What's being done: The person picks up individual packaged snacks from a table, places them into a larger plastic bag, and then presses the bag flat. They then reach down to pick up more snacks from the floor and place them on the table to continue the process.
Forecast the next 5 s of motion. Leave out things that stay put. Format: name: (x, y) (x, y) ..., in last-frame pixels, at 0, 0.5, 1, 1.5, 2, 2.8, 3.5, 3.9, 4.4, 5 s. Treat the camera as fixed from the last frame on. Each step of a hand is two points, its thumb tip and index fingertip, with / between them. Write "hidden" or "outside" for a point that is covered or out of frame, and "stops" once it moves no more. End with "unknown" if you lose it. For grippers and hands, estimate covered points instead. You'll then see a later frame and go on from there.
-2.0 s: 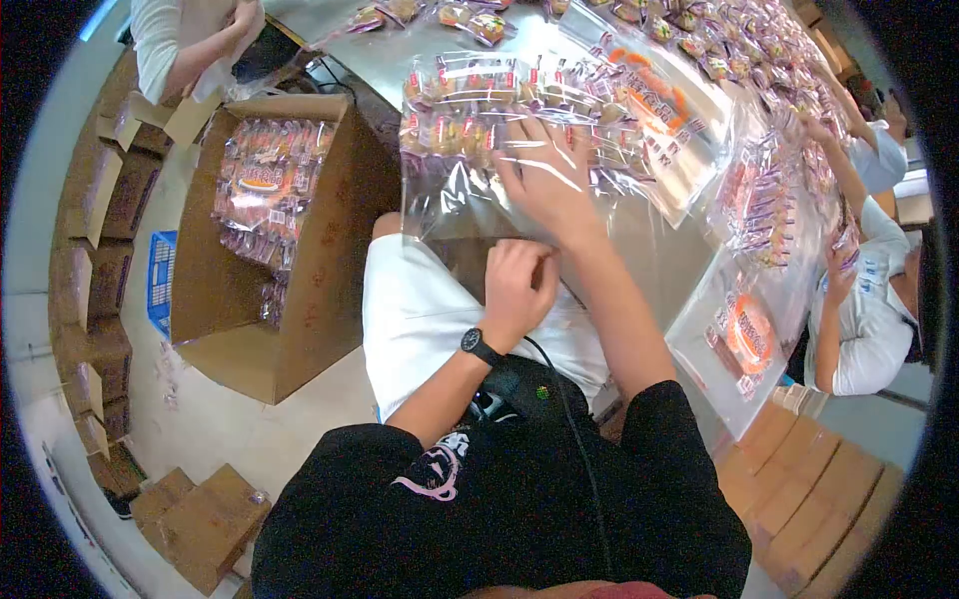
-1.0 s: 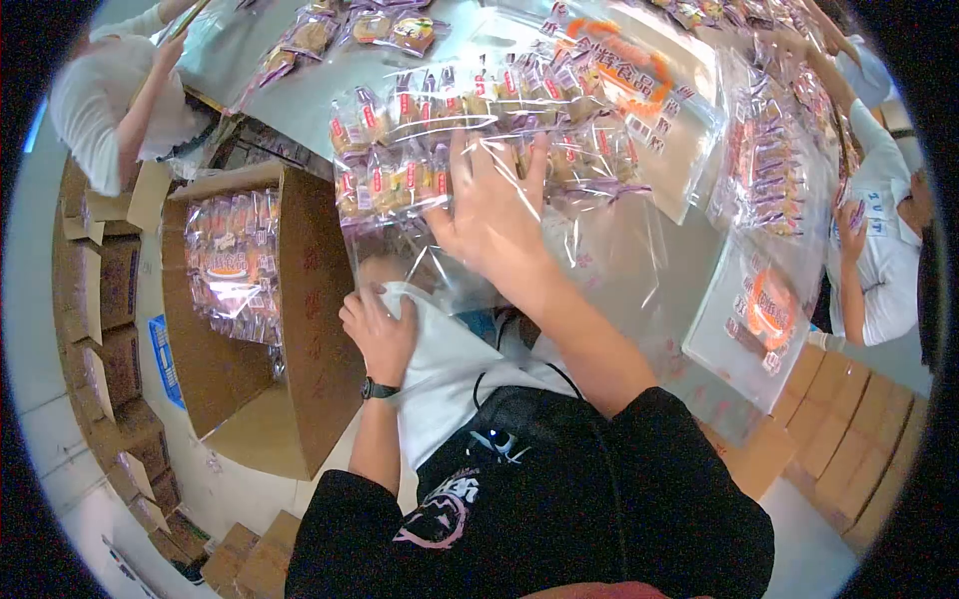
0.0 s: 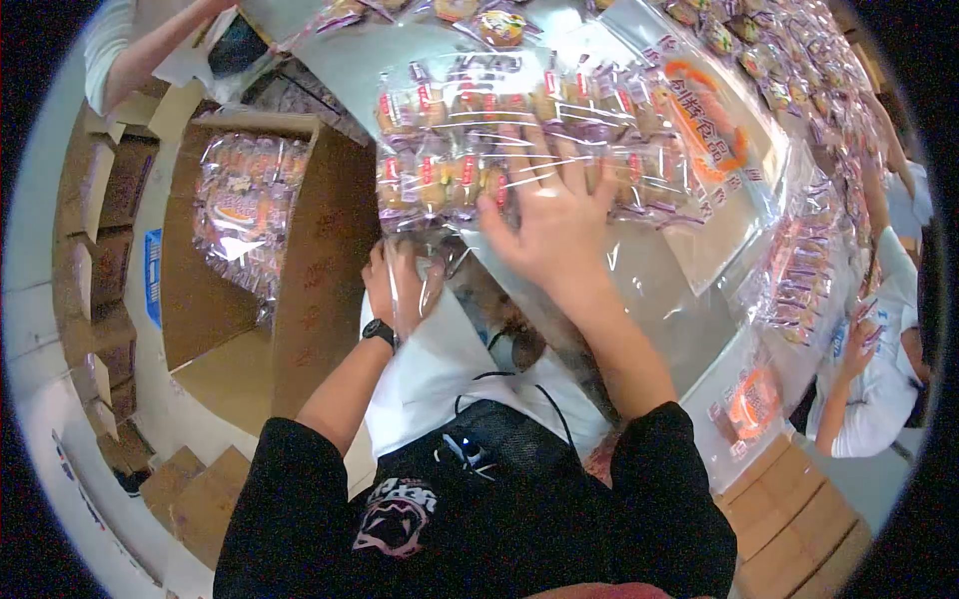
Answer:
large clear plastic bag of snacks: (532, 168) (564, 166) (583, 155) (568, 169) (566, 227) (548, 276) (572, 280) (570, 280) (547, 273) (528, 294)
left hand: (436, 267)/(413, 244) (427, 269)/(411, 240) (434, 262)/(421, 240) (441, 269)/(423, 243) (463, 428)/(461, 426) (563, 359)/(581, 323) (609, 380)/(639, 350) (502, 317)/(517, 295) (472, 350)/(467, 296) (460, 343)/(459, 305)
right hand: (489, 200)/(506, 125) (491, 197)/(512, 123) (498, 198)/(519, 126) (516, 206)/(527, 153) (608, 378)/(639, 351) (606, 406)/(610, 396) (677, 270)/(716, 241) (659, 331)/(690, 297) (615, 347)/(655, 299) (614, 359)/(629, 320)

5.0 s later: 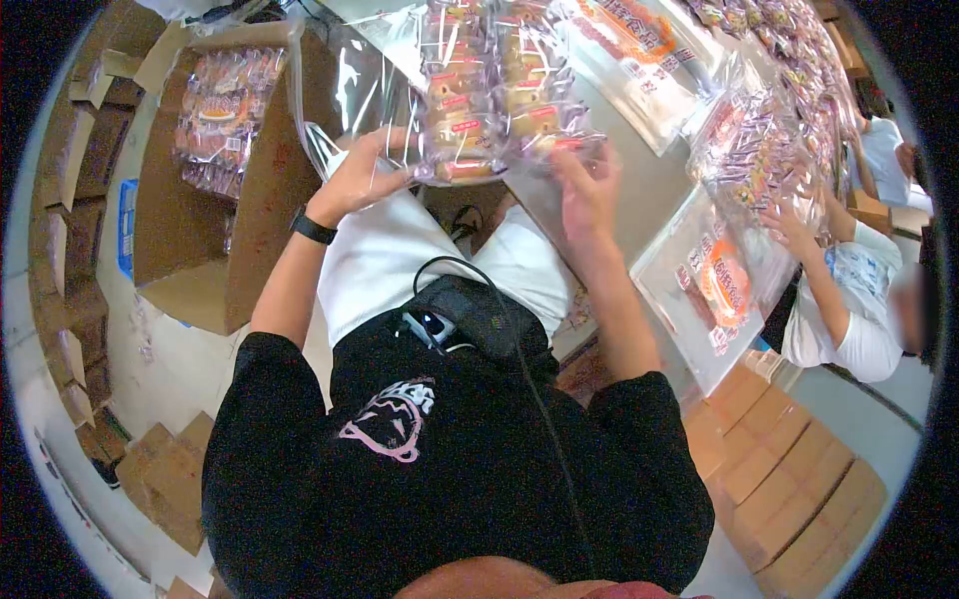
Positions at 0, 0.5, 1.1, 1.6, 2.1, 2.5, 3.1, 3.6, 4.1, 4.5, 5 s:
large clear plastic bag of snacks: (472, 97) (484, 97) (485, 88) (493, 82) (489, 93) (531, 78) (577, 83) (565, 86) (578, 104) (590, 116) (588, 113)
left hand: (414, 174)/(415, 144) (434, 180)/(432, 154) (501, 183)/(539, 150) (564, 148)/(604, 129) (478, 170)/(484, 132) (498, 84)/(492, 58) (533, 67)/(534, 56) (642, 193)/(657, 170) (515, 75)/(493, 33) (512, 58)/(493, 34) (512, 61)/(493, 38)
right hand: (557, 150)/(568, 128) (583, 159)/(565, 143) (615, 149)/(600, 136) (624, 145)/(605, 132) (583, 175)/(661, 162) (585, 127)/(603, 83) (481, 187)/(475, 152) (608, 89)/(645, 76) (664, 80)/(680, 74) (684, 83)/(675, 78) (674, 82)/(671, 74)

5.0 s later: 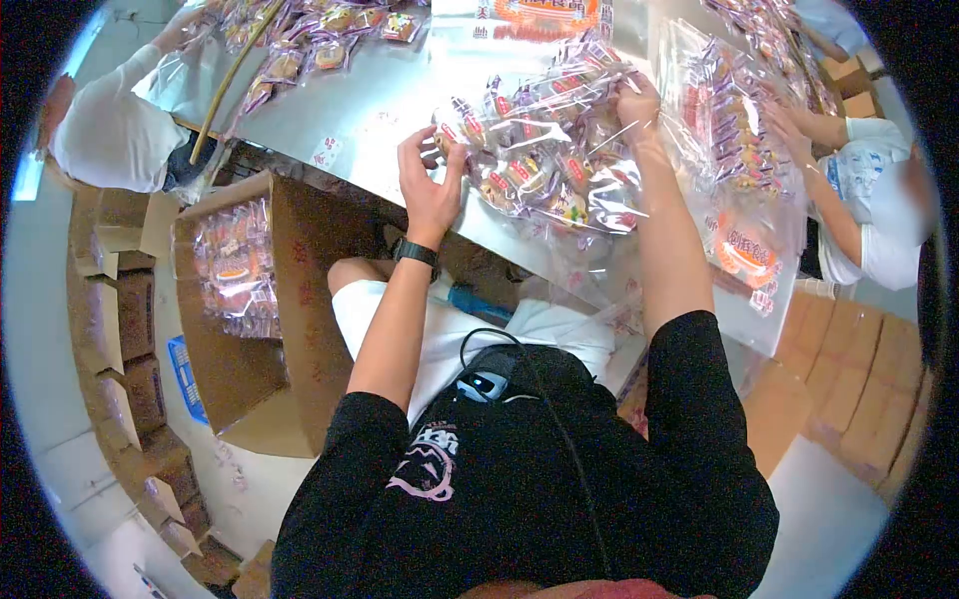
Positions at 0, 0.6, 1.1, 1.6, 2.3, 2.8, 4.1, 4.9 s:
large clear plastic bag of snacks: (551, 157) (552, 155) (546, 151) (544, 143) (544, 153) (538, 142) (547, 133) (538, 127)
left hand: (461, 148)/(435, 131) (463, 147)/(432, 126) (458, 147)/(432, 132) (446, 135)/(429, 124) (440, 132)/(427, 120) (482, 150)/(476, 140) (507, 93)/(509, 62) (496, 87)/(501, 76)
right hand: (616, 78)/(610, 71) (608, 64)/(609, 66) (610, 63)/(618, 59) (603, 60)/(612, 63) (594, 104)/(582, 57) (577, 110)/(564, 68) (569, 102)/(566, 67) (547, 107)/(549, 60)

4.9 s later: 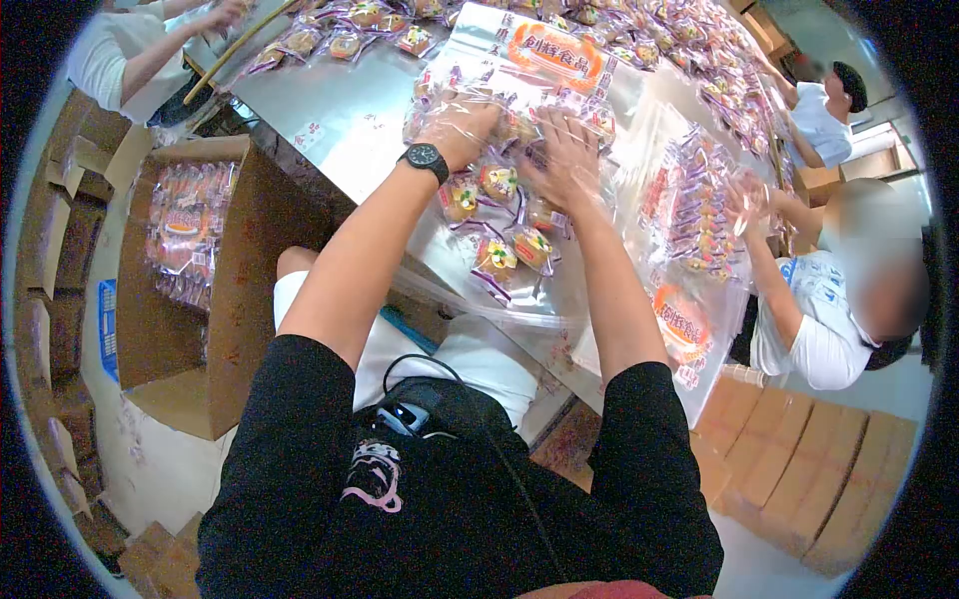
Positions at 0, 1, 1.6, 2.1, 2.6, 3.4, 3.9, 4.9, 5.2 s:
purple-edged wrapped pastry: (532, 247) (532, 247) (532, 247) (532, 247) (532, 247) (532, 247) (511, 213) hidden hidden
left hand: (483, 120)/(491, 112) (491, 104)/(493, 101) (497, 107)/(494, 95) (518, 107)/(528, 84) (522, 98)/(533, 78) (522, 112)/(526, 88) (481, 281)/(488, 258) (476, 224)/(456, 186) (463, 192)/(456, 158)
right hand: (523, 151)/(540, 109) (514, 133)/(525, 104) (526, 111)/(552, 88) (543, 128)/(550, 95) (546, 113)/(554, 87) (530, 113)/(546, 100) (497, 212)/(521, 167) (458, 161)/(475, 131) (476, 207)/(479, 170)

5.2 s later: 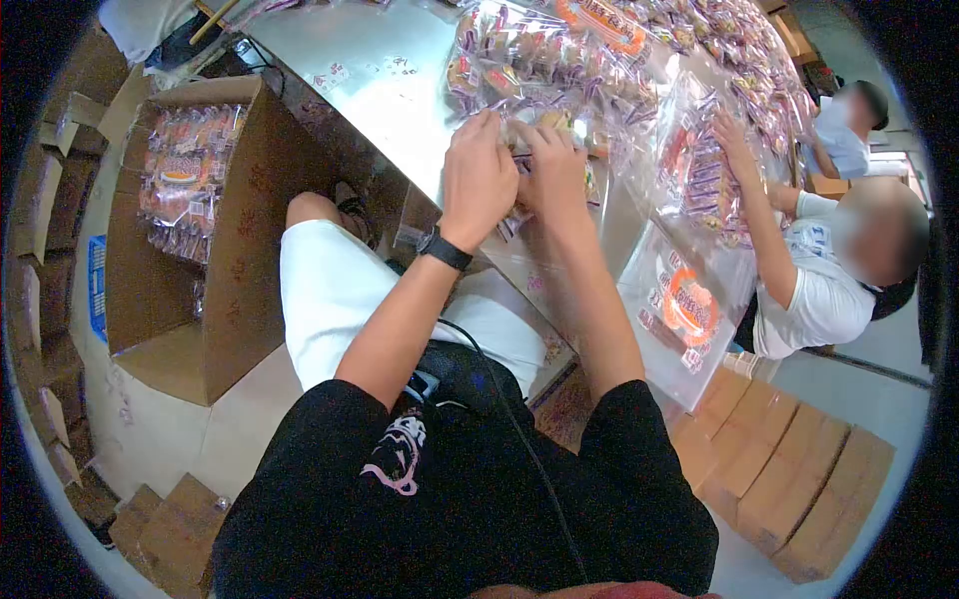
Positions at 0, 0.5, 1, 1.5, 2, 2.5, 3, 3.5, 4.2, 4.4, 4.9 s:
large clear plastic bag of snacks: (547, 123) (539, 128) (537, 117) (522, 108) (531, 116) (523, 110) (519, 106) (532, 96) (533, 96) (529, 101) (527, 106)
left hand: (501, 146)/(496, 110) (505, 124)/(487, 90) (505, 102)/(508, 73) (498, 102)/(475, 66) (501, 111)/(429, 95) (470, 87)/(448, 84) (479, 103)/(481, 94) (482, 95)/(490, 89) (455, 86)/(438, 76) (461, 84)/(440, 74) (493, 105)/(469, 92)
right hand: (508, 164)/(516, 126) (578, 144)/(589, 122) (551, 97)/(558, 89) (509, 115)/(524, 87) (555, 137)/(570, 111) (522, 126)/(538, 85) (520, 93)/(546, 75) (493, 106)/(536, 77) (500, 104)/(535, 75) (497, 99)/(527, 76) (509, 117)/(538, 69)

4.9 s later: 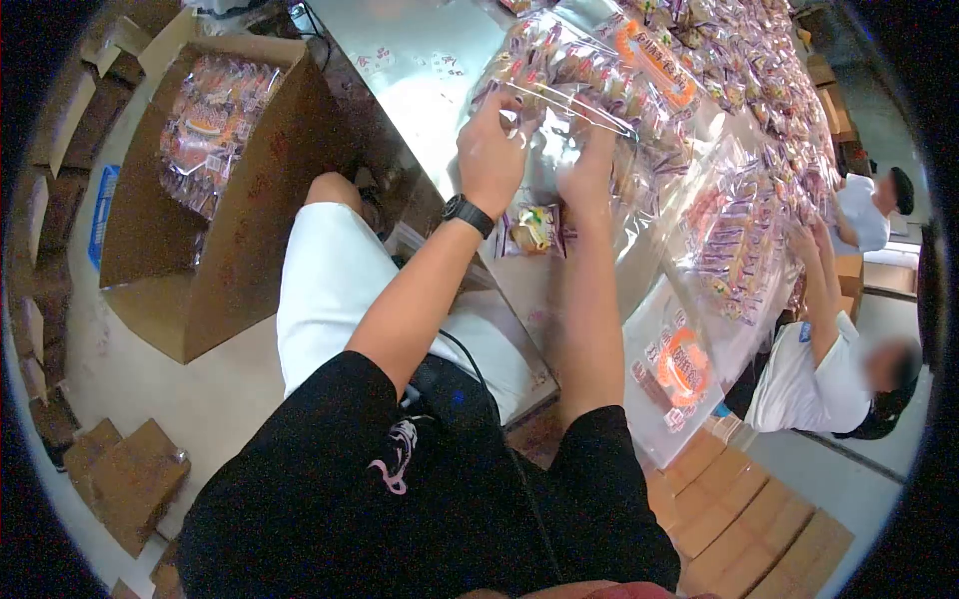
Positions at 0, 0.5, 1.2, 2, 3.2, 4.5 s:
large clear plastic bag of snacks: (569, 135) (578, 140) (576, 148) (570, 144) (576, 154) (563, 164)
purple-edged wrapped pastry: hidden (591, 223) (591, 223) (591, 223) (607, 221) (615, 165)
left hand: (536, 127)/(513, 108) (530, 128)/(546, 96) (580, 145)/(595, 123) (571, 140)/(577, 116) (588, 151)/(599, 127) (591, 154)/(610, 140)
right hand: (548, 141)/(588, 99) (571, 141)/(587, 112) (612, 185)/(636, 154) (609, 157)/(622, 131) (598, 216)/(623, 189) (601, 158)/(631, 137)

